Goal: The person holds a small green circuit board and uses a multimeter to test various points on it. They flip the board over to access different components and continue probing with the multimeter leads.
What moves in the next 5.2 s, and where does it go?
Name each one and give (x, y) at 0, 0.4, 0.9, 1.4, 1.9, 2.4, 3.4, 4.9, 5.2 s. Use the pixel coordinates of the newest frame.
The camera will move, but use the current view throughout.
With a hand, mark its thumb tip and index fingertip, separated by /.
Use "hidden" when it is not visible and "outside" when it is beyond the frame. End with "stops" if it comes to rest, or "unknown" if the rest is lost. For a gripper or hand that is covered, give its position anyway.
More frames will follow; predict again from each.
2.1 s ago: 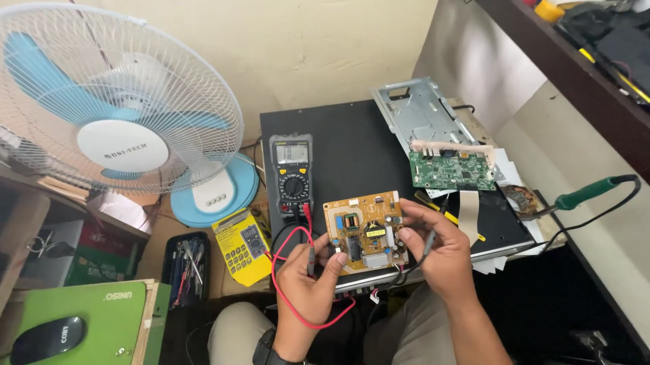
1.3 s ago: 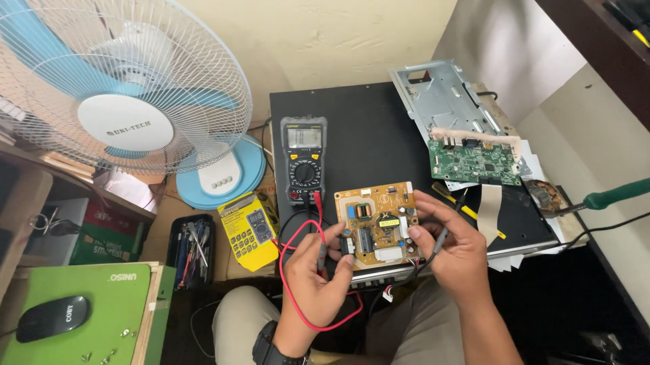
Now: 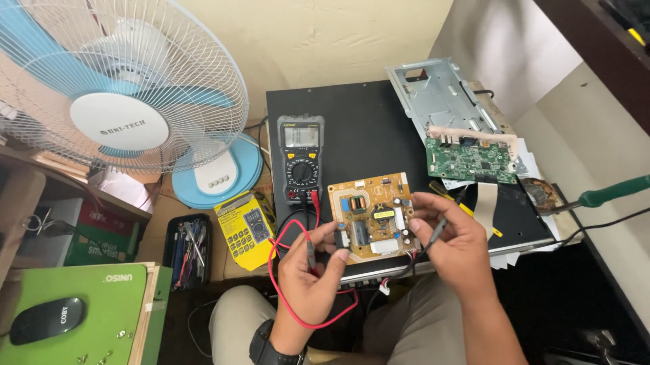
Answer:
green and tan circuit board: (373, 218) (385, 227) (390, 225) (382, 230) (387, 232) (389, 228) (392, 227) (393, 239) (394, 234)
red multimeter probe with lead: (311, 254) (316, 247) (316, 241) (313, 227) (320, 228) (325, 227) (327, 223) hidden (330, 228)
black multimeter probe with lead: (439, 229) (458, 237) (466, 241) (476, 224) (463, 217) (458, 216) (459, 211) (468, 230) (468, 229)
left hand: (343, 253)/(334, 225) (338, 242)/(335, 221) (339, 236)/(339, 216) (334, 225)/(347, 229) (337, 222)/(338, 257) (342, 223)/(340, 256) (337, 221)/(345, 260) (342, 222)/(340, 261) (340, 219)/(345, 263)
right hand: (414, 223)/(414, 199) (426, 231)/(425, 214) (446, 239)/(427, 224) (435, 224)/(428, 215) (431, 213)/(426, 198) (423, 217)/(428, 194) (427, 215)/(429, 192) (434, 221)/(435, 200) (428, 223)/(437, 200)

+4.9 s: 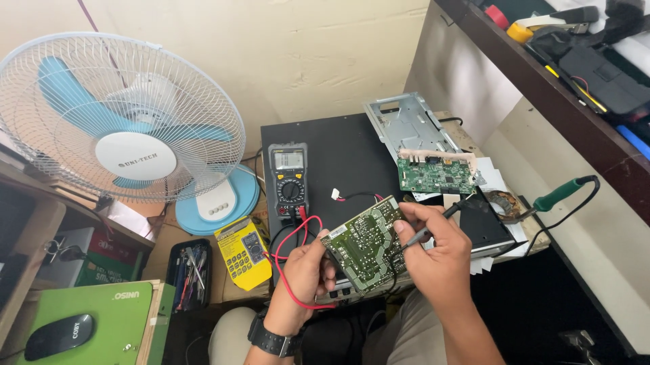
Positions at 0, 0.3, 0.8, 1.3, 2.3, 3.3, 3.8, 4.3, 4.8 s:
green and tan circuit board: (369, 243) (369, 239) (379, 233) (380, 231) (381, 241) (362, 236) (360, 239) (359, 242) (361, 250)
black multimeter probe with lead: (428, 230) (428, 230) (448, 243) (462, 267) (456, 277) (429, 232) (422, 233) stops
left hand: (326, 233)/(325, 267) (324, 230)/(329, 268) (333, 240)/(338, 245) (329, 239)/(334, 227) (329, 238)/(340, 229) (317, 228)/(325, 259) (314, 230)/(327, 262) (312, 230)/(324, 262) (314, 228)/(319, 264)
right hand: (401, 225)/(399, 207) (396, 227)/(402, 207) (415, 238)/(418, 221) (412, 260)/(424, 246) (398, 264)/(422, 256) (384, 227)/(399, 212) (387, 226)/(396, 212) (390, 229)/(397, 222) (390, 230)/(399, 222)

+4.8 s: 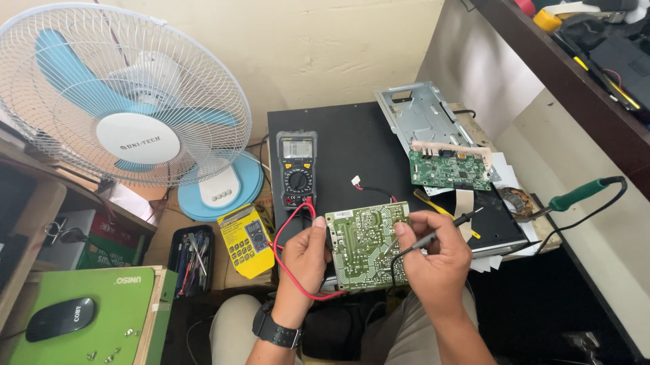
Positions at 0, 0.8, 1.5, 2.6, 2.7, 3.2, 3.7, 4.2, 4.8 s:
red multimeter probe with lead: (314, 223) (321, 236) (336, 226) (353, 240) stops
black multimeter probe with lead: (437, 234) (416, 227) (425, 242) (415, 249) stops
left hand: (321, 220)/(325, 258) (335, 239)/(317, 262) (354, 226)/(355, 217) (366, 231)/(372, 227) stops
right hand: (400, 225)/(410, 218) (389, 226)/(390, 218) (413, 230)/(411, 215) (394, 232)/(394, 232) (393, 232)/(394, 232) stops

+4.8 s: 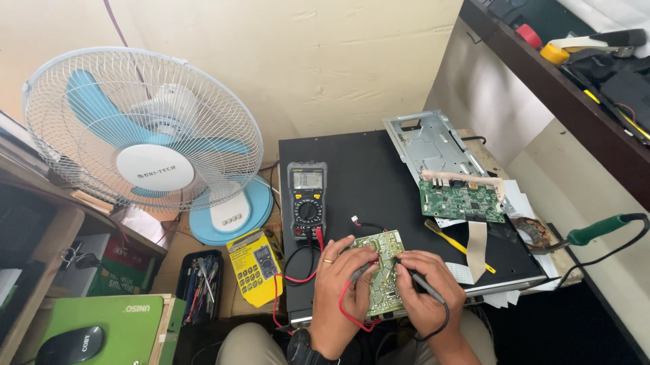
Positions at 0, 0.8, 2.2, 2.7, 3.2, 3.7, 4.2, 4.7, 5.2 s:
red multimeter probe with lead: (362, 270) (362, 271) (284, 224) (282, 222) (278, 225) (310, 257) (346, 257) (356, 279) (359, 283)
black multimeter probe with lead: (421, 282) (422, 282) (322, 214) (348, 219) (379, 224) (432, 256) (430, 266) (434, 270) (433, 271)
left hand: (374, 265)/(378, 258) (375, 265)/(379, 261) (301, 232)/(298, 217) (301, 231)/(299, 219) (299, 231)/(293, 217) (312, 244)/(336, 238) (365, 251)/(363, 249) (370, 263)/(370, 259) (374, 266)/(372, 262)
right hand: (400, 266)/(398, 260) (401, 265)/(399, 262) (319, 215)/(324, 213) (320, 219)/(318, 207) (363, 225)/(358, 223) (480, 237)/(419, 248) (409, 258)/(406, 250) (413, 259)/(410, 257) (416, 261)/(412, 259)

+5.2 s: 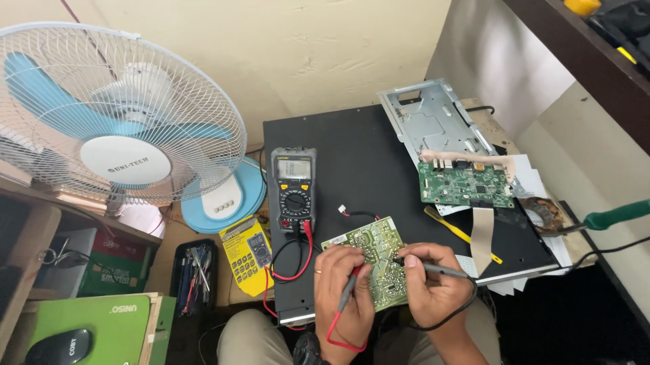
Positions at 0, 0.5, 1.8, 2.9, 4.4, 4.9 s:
red multimeter probe with lead: (348, 287) (349, 284) (357, 283) (351, 281) (285, 278) (266, 296)
black multimeter probe with lead: (433, 268) (436, 258) (435, 264) (444, 261) outside outside
left hand: (365, 268)/(364, 262) (365, 265)/(365, 262) (377, 266)/(376, 262) (370, 265)/(369, 258) (296, 261)/(311, 261) (278, 277)/(296, 275)
right hand: (413, 257)/(409, 253) (417, 249)/(417, 243) (414, 253)/(411, 248) (435, 252)/(418, 235) (396, 320)/(379, 306) (393, 330)/(370, 317)

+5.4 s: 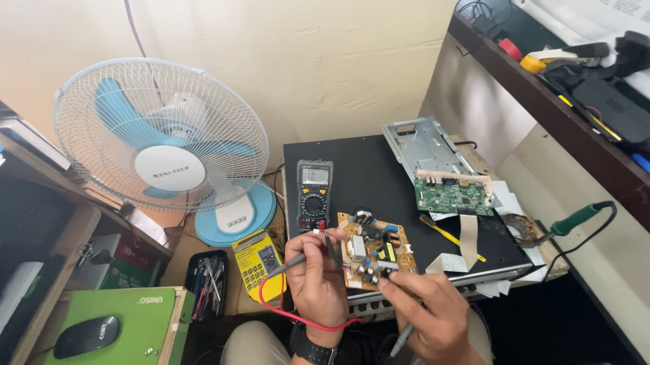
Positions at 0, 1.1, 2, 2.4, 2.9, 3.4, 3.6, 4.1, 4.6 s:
green and tan circuit board: (376, 251) (382, 252) (376, 257) (363, 265) (350, 285) (351, 294) (355, 293) (372, 286) (380, 283)
red multimeter probe with lead: (298, 260) (326, 245) (326, 248) (311, 254) (297, 254) (304, 265) (310, 265) (322, 256) (337, 258)
black multimeter probe with lead: (404, 335) (440, 267) (431, 294) (404, 338) (378, 360) (375, 363) (382, 363) (430, 345) (448, 324)
left hand: (308, 248)/(318, 247) (324, 235)/(353, 230) (322, 238)/(355, 240) (304, 240)/(332, 252) (296, 244)/(316, 261) (302, 249)/(325, 276) (308, 247)/(331, 281) (318, 236)/(349, 269) (342, 245)/(365, 268)
right hand: (400, 295)/(382, 284) (417, 243)/(408, 241) (410, 259)/(402, 254) (378, 295)/(380, 277) (347, 328)/(356, 299) (345, 337)/(353, 309) (349, 336)/(360, 308) (402, 303)/(396, 275) (414, 286)/(396, 265)

